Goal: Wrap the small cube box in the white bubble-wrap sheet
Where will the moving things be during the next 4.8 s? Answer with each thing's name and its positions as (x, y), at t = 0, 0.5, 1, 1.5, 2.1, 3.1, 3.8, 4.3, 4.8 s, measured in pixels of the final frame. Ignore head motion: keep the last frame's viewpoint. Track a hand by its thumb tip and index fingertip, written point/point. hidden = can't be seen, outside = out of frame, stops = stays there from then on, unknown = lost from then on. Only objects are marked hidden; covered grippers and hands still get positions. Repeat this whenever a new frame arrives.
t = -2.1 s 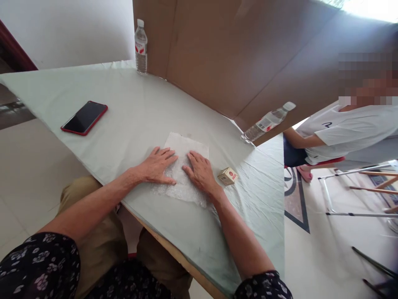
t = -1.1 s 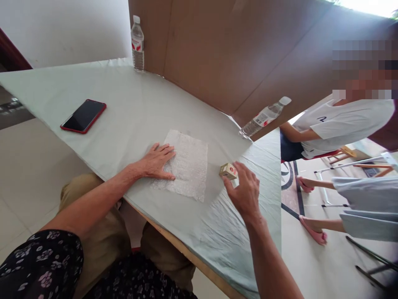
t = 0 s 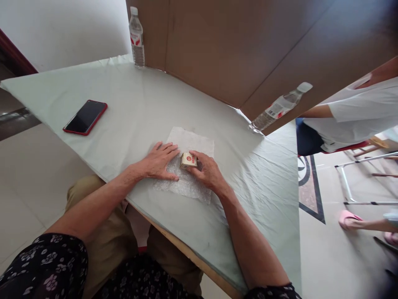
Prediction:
small cream cube box with red logo: (189, 161) (189, 161) (189, 161) (189, 161) (189, 161) (186, 166) stops
white bubble-wrap sheet: (187, 164) (187, 164) (187, 164) (186, 161) (192, 152) (191, 154) (190, 156) stops
left hand: (178, 179)/(180, 152) (176, 160)/(179, 148) (178, 160)/(180, 157) (175, 158)/(177, 158) (181, 165)/(179, 163) (182, 162)/(178, 162) (183, 164)/(178, 164) stops
right hand: (189, 167)/(187, 152) (189, 200)/(189, 181) (193, 196)/(190, 194) (193, 197)/(190, 197) (204, 160)/(201, 162) (191, 165)/(196, 169) (192, 167)/(199, 173) (192, 167)/(199, 173) (204, 163)/(202, 163)

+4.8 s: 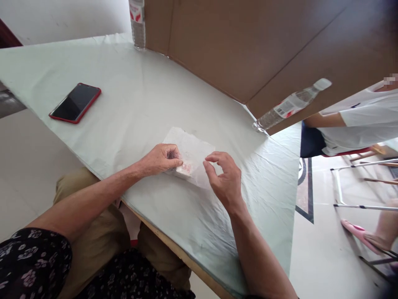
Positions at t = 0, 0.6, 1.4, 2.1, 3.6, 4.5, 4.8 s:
white bubble-wrap sheet: (189, 154) (189, 153) (184, 154) (192, 152) (199, 162) (197, 158) (198, 155)
left hand: (182, 162)/(176, 162) (179, 160)/(175, 157) (164, 162)/(153, 157) (172, 162)/(170, 158) (184, 169)/(185, 170) (186, 171)/(185, 172) (185, 171)/(187, 168)
right hand: (203, 162)/(202, 162) (183, 172)/(179, 166) (179, 169)/(177, 164) (178, 169)/(176, 165) (210, 178)/(216, 167) (195, 164)/(210, 147) (190, 164)/(207, 147)

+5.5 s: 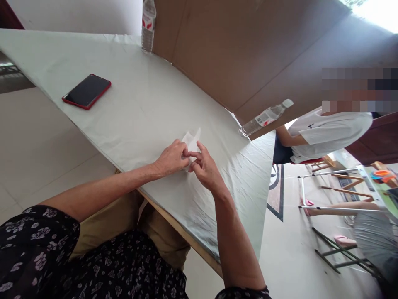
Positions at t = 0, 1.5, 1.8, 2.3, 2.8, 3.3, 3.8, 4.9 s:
white bubble-wrap sheet: (192, 147) (191, 146) (194, 147) (190, 167) (181, 166) (185, 159) (185, 152) (186, 152)
left hand: (186, 159)/(185, 157) (186, 160)/(187, 162) (186, 158)/(186, 157) (182, 159)/(188, 155) (175, 165)/(187, 158) (185, 154)/(178, 158) (187, 150)/(190, 139) (189, 148)/(188, 137)
right hand: (192, 164)/(195, 141) (192, 134)/(197, 138) (195, 139)/(197, 143) (191, 167)/(187, 166) (187, 172)/(179, 166) (184, 164)/(191, 145) (188, 151)/(192, 139) (193, 139)/(193, 135)

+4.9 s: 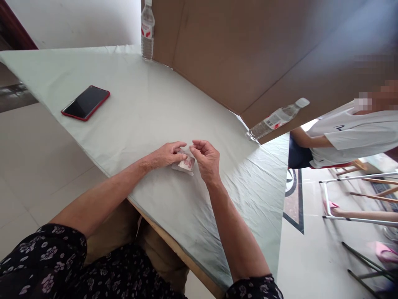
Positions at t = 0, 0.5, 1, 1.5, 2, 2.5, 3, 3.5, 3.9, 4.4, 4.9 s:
small cream cube box with red logo: (186, 163) (180, 163) (192, 162) (195, 163) (192, 164) (190, 164) (193, 165) (185, 162) (175, 161) (181, 158) (180, 164)
white bubble-wrap sheet: (185, 161) (180, 162) (182, 162) (182, 163) (182, 161) (182, 161) (183, 164) (183, 164) (182, 163) (189, 157) (193, 154)
left hand: (187, 156)/(187, 144) (184, 151)/(188, 146) (186, 153)/(186, 146) (187, 152)/(187, 147) (179, 150)/(182, 143) (176, 152)/(182, 146) (181, 159)/(186, 152) (181, 161)/(189, 154) (187, 163)/(190, 154) (189, 169)/(192, 141) (191, 159)/(191, 150)
right hand: (191, 147)/(192, 143) (189, 161)/(185, 162) (178, 170)/(189, 149) (177, 170)/(185, 151) (177, 171)/(188, 147) (179, 170)/(186, 150) (179, 172)/(189, 152) (188, 166)/(188, 162) (191, 158)/(188, 160) (205, 139)/(201, 140) (213, 116)/(211, 120)

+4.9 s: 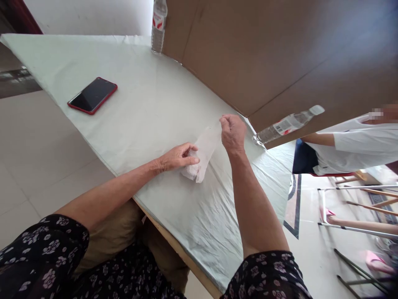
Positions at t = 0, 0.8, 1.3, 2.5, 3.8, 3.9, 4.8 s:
small cream cube box with red logo: (192, 169) (202, 165) stops
white bubble-wrap sheet: (200, 156) (203, 155) (206, 153) (198, 154) (196, 164) stops
left hand: (199, 162)/(198, 151) (191, 156)/(198, 147) (195, 161)/(191, 153) (188, 145)/(185, 151) (176, 169)/(190, 147) (176, 169)/(189, 146) (191, 167)/(197, 155)
right hand: (224, 118)/(221, 122) (217, 151)/(214, 155) (212, 153)/(208, 152) (205, 172)/(200, 180) (223, 184)/(227, 170) (207, 174)/(211, 158) (192, 173)/(199, 159)

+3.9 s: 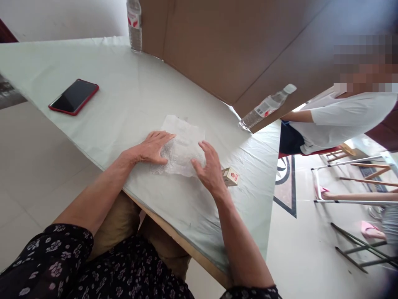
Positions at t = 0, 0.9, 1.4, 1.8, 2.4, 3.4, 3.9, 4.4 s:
small cream cube box with red logo: (230, 177) (230, 177) (230, 177) (227, 174) (183, 150) stops
left hand: (165, 159)/(176, 137) (179, 156)/(185, 144) (176, 165)/(175, 140) (176, 166)/(177, 139) (176, 168)/(177, 139) (113, 165)/(113, 153) (113, 190)/(118, 200) (107, 212)/(107, 217)
right hand: (194, 160)/(197, 144) (182, 162)/(188, 148) (203, 158)/(203, 151) (225, 177)/(229, 168) (181, 158)/(182, 143) stops

